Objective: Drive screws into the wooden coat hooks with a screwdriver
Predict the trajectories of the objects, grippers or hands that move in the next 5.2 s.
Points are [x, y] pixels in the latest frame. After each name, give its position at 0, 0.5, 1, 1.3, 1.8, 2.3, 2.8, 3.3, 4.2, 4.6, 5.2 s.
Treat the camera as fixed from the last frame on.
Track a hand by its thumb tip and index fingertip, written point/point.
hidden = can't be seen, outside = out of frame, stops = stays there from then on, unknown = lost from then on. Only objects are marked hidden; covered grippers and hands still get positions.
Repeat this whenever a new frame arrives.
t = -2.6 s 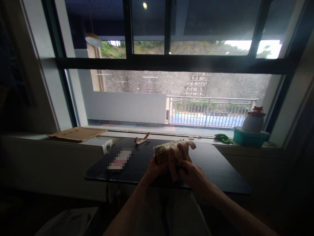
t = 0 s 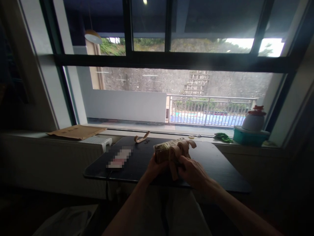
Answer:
right hand: [180, 167]/[176, 162] [180, 156]/[181, 158] [181, 159]/[181, 158] [182, 162]/[183, 161] [182, 164]/[183, 160] [183, 162]/[184, 159] [184, 161]/[184, 161] [182, 163]/[181, 162] [182, 162]/[181, 161] [179, 164]/[176, 162] [179, 165]/[175, 163]

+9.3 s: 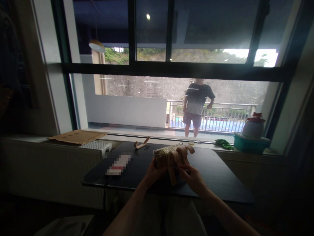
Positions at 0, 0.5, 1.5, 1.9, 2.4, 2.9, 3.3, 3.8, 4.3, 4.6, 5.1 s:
tape-wrapped block with three wooden coat hooks: [172, 161] [172, 161] [172, 162] [172, 161] [172, 161] [172, 161] [172, 161] [172, 161] [171, 161] [170, 154] [171, 154]
black-handled screwdriver: [183, 170] [182, 170] [184, 170] [182, 171] [183, 171] [184, 171] [180, 172] [180, 171] [181, 169] [193, 152] [180, 153]
left hand: [168, 168]/[162, 157] [168, 167]/[162, 158] [168, 167]/[162, 157] [167, 168]/[162, 158] [168, 168]/[162, 158] [168, 168]/[162, 158] [168, 167]/[162, 158] [168, 168]/[162, 158] [166, 164]/[162, 157] [167, 151]/[166, 152] [164, 151]/[161, 158]
right hand: [180, 170]/[179, 168] [180, 169]/[177, 169] [182, 169]/[181, 169] [181, 171]/[178, 169] [183, 174]/[178, 168] [181, 170]/[180, 168] [181, 173]/[177, 170] [183, 175]/[179, 173] [180, 165]/[180, 177] [189, 155]/[190, 160] [175, 156]/[176, 149]

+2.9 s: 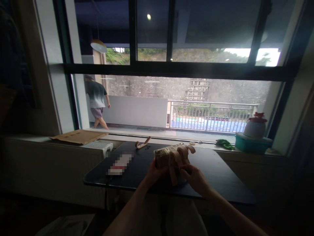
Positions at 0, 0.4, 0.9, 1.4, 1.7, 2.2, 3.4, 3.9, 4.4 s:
tape-wrapped block with three wooden coat hooks: [173, 161] [173, 160] [173, 160] [172, 161] [171, 154] [172, 153] [178, 154] stops
black-handled screwdriver: [184, 170] [181, 172] [181, 170] [181, 169] [194, 152] [181, 153] hidden [196, 153] [195, 154]
left hand: [169, 167]/[163, 158] [168, 167]/[163, 158] [168, 168]/[163, 158] [167, 164]/[163, 157] [167, 150]/[166, 152] [165, 151]/[161, 158] [166, 152]/[167, 154] [168, 154]/[168, 148] [171, 153]/[171, 154]
right hand: [182, 170]/[180, 167] [182, 173]/[178, 170] [183, 175]/[179, 173] [181, 165]/[181, 177] [190, 155]/[191, 159] [176, 156]/[177, 149] unknown

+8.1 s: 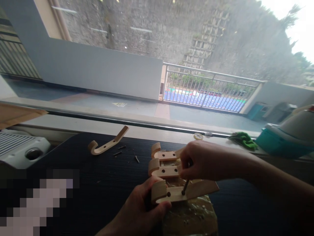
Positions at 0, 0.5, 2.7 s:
black-handled screwdriver: [187, 180] [191, 182] [193, 183]
left hand: [168, 203]/[165, 198] [170, 204]/[168, 197] [170, 203]/[170, 188]
right hand: [186, 175]/[192, 178] [194, 182]/[197, 188] [200, 183]/[206, 191]

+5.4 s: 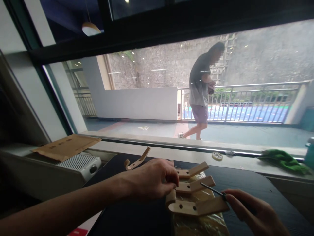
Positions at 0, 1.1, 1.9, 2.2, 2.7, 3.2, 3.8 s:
black-handled screwdriver: hidden [222, 195] [222, 195] [222, 195] [228, 210] [201, 190] [201, 190]
left hand: [175, 186]/[181, 190] [186, 206]/[182, 213] [184, 203]/[187, 210] [182, 204]/[190, 209] [181, 205]/[186, 211] [179, 204]/[190, 197] [179, 203]/[189, 199]

